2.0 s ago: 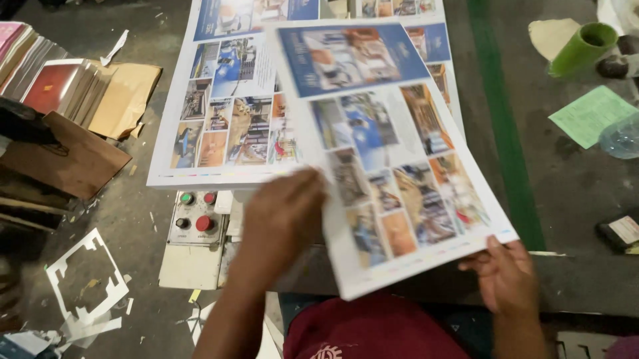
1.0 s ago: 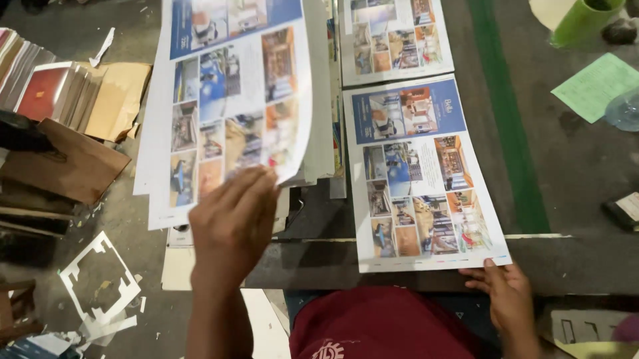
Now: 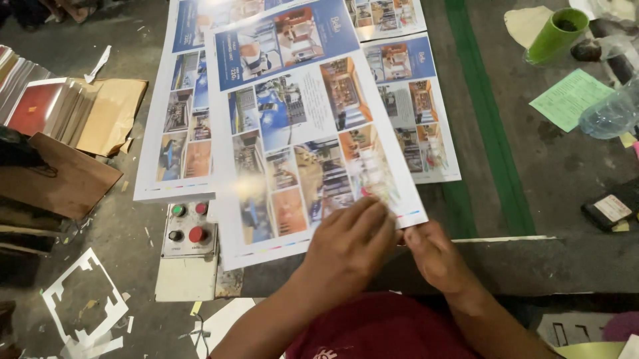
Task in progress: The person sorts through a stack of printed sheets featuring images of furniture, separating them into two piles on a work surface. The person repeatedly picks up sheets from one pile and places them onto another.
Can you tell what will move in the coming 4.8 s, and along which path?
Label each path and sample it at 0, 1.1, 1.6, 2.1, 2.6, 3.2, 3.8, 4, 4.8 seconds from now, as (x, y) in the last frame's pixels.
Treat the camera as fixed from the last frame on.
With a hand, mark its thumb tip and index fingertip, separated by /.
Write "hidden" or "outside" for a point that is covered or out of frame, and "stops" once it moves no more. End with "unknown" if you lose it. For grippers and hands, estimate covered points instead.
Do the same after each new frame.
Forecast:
printed brochure sheet: (305, 120) (425, 181) (407, 160) outside stops
printed brochure sheet: (190, 90) (233, 72) (247, 92) (271, 112) (361, 137) (420, 186) (409, 173) (407, 154) (379, 42)
printed brochure sheet: hidden hidden hidden (172, 99) (172, 99) (232, 86) (235, 82) (234, 82) (303, 120)
left hand: (394, 234)/(386, 216) (241, 144)/(240, 130) (287, 191)/(282, 183) (354, 218)/(345, 206) (316, 204)/(313, 179) (269, 180)/(269, 151) (289, 193)/(278, 178) (272, 182)/(271, 166) (399, 237)/(392, 210)
right hand: (407, 232)/(390, 221) (496, 269)/(490, 262) (464, 241)/(461, 234) (438, 228)/(434, 208) (467, 230)/(455, 222) (494, 270)/(483, 265) (470, 260)/(464, 252) (462, 235)/(458, 228) (407, 211)/(393, 189)

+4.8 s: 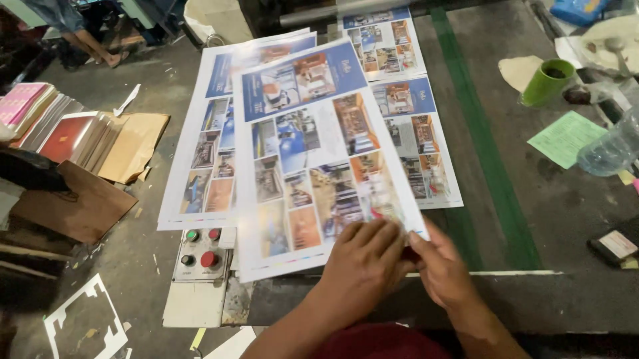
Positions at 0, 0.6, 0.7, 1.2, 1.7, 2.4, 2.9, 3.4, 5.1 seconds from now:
printed brochure sheet: (319, 150) (420, 193) (427, 202) (421, 207) (411, 176) (390, 96) (390, 96) (390, 96) hidden
printed brochure sheet: (215, 125) (250, 117) (252, 114) (266, 123) (260, 128) (341, 140) (424, 196) (431, 208) outside
printed brochure sheet: hidden hidden hidden hidden hidden (222, 119) (222, 119) (248, 108) (388, 175)
left hand: (406, 261)/(399, 235) (293, 219)/(280, 192) (284, 210)/(281, 195) (291, 212)/(289, 203) (283, 212)/(279, 203) (405, 274)/(394, 244) (297, 212)/(286, 178) (262, 175)/(261, 183) unknown
right hand: (413, 237)/(400, 216) (513, 280)/(509, 261) (516, 290)/(516, 273) (500, 299)/(503, 280) (473, 253)/(488, 237) (436, 236)/(426, 228) (503, 283)/(494, 277) (498, 299)/(489, 296) (487, 272)/(479, 253)

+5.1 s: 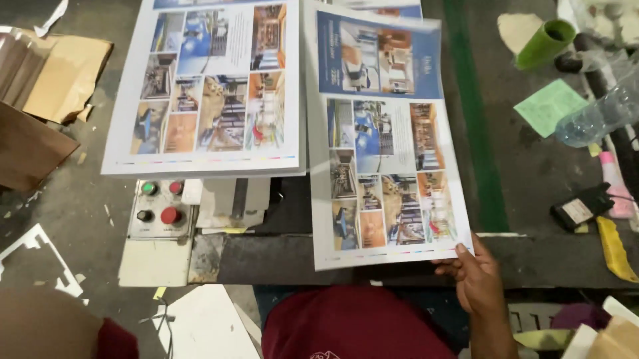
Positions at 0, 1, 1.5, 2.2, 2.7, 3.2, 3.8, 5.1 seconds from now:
printed brochure sheet: (384, 145) (403, 173) (439, 136) (449, 3) stops
printed brochure sheet: (215, 55) (215, 55) (215, 55) (215, 55) (211, 66) (213, 63) (379, 91) (392, 42)
printed brochure sheet: hidden hidden hidden hidden hidden hidden (209, 70) (214, 47)
right hand: (456, 245)/(449, 227) (460, 271)/(455, 258) (469, 245)/(478, 234) (445, 173)/(461, 163) (410, 227)/(407, 218) (396, 225)/(387, 210) (434, 196)/(425, 184) (387, 185)/(376, 178)

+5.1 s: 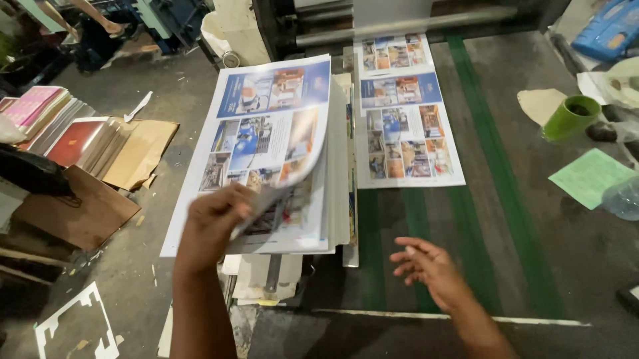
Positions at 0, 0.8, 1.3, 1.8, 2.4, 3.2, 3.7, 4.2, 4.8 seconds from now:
printed brochure sheet: (260, 145) (333, 167) (411, 210) (412, 177) (393, 86) stops
printed brochure sheet: hidden (276, 147) (276, 147) (276, 147) (280, 158) (447, 216) (414, 227) (404, 175) (444, 99)
right hand: (413, 247)/(402, 239) (458, 263)/(452, 241) (510, 307)/(507, 288) (477, 240)/(475, 229) (458, 211)/(458, 198) (513, 315)/(506, 307) (467, 307)/(468, 292) (449, 235)/(439, 234) (438, 300)/(432, 292)

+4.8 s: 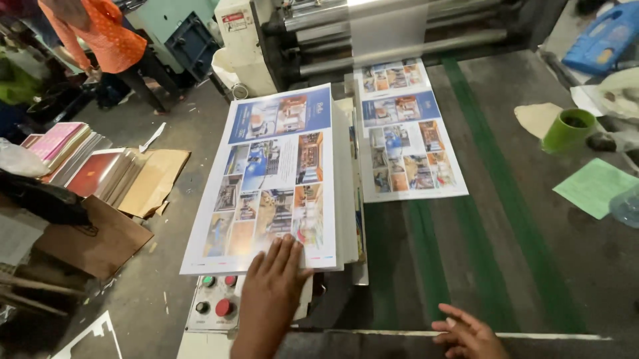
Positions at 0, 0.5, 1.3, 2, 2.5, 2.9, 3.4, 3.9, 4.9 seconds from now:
printed brochure sheet: (272, 170) (270, 182) (442, 226) (427, 119) stops
printed brochure sheet: hidden hidden (275, 176) (257, 177) (384, 195) (448, 230) (435, 219) (408, 119) (408, 119)
printed brochure sheet: hidden hidden hidden hidden (268, 179) (268, 179) (286, 179) (283, 178) (433, 228)
left hand: (314, 274)/(293, 244) (295, 240)/(297, 232) (325, 277)/(303, 242) (278, 237)/(276, 232) (448, 341)/(437, 307) (331, 271)/(299, 241) (321, 272)/(306, 249) (304, 252)/(301, 232) (328, 284)/(314, 236)
right hand: (450, 317)/(444, 309) (427, 304)/(414, 290) (501, 291)/(494, 287) (458, 255)/(455, 246) (473, 286)/(459, 276) (523, 321)/(516, 314) (488, 285)/(478, 283) (485, 300)/(481, 286) (547, 321)/(537, 307)

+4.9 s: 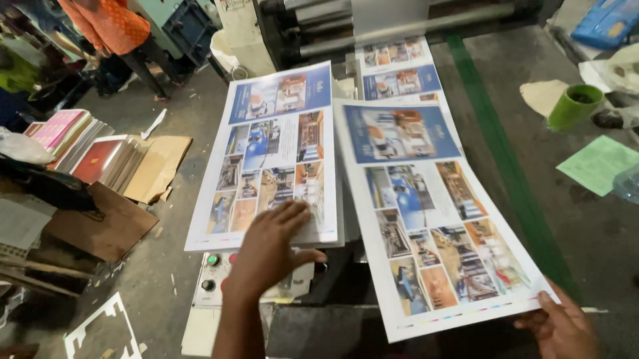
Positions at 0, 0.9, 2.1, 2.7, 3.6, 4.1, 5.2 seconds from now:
printed brochure sheet: (431, 204) (426, 200) (414, 96) (414, 96) (414, 96) (414, 96) hidden
printed brochure sheet: (270, 148) (269, 155) (428, 196) (442, 227) (436, 174) stops
printed brochure sheet: hidden hidden (276, 143) (279, 146) (322, 169) (342, 176) (451, 221)
left hand: (326, 258)/(312, 212) (284, 212)/(280, 210) (364, 265)/(360, 252) (313, 243)/(303, 230) (395, 255)/(392, 244) (421, 283)/(413, 246) (283, 241)/(281, 235)
right hand: (543, 294)/(534, 281) (497, 272)/(516, 260) (514, 295)/(503, 288) (506, 317)/(500, 311) (451, 282)/(441, 267) (448, 264)/(433, 259) (522, 314)/(518, 303)

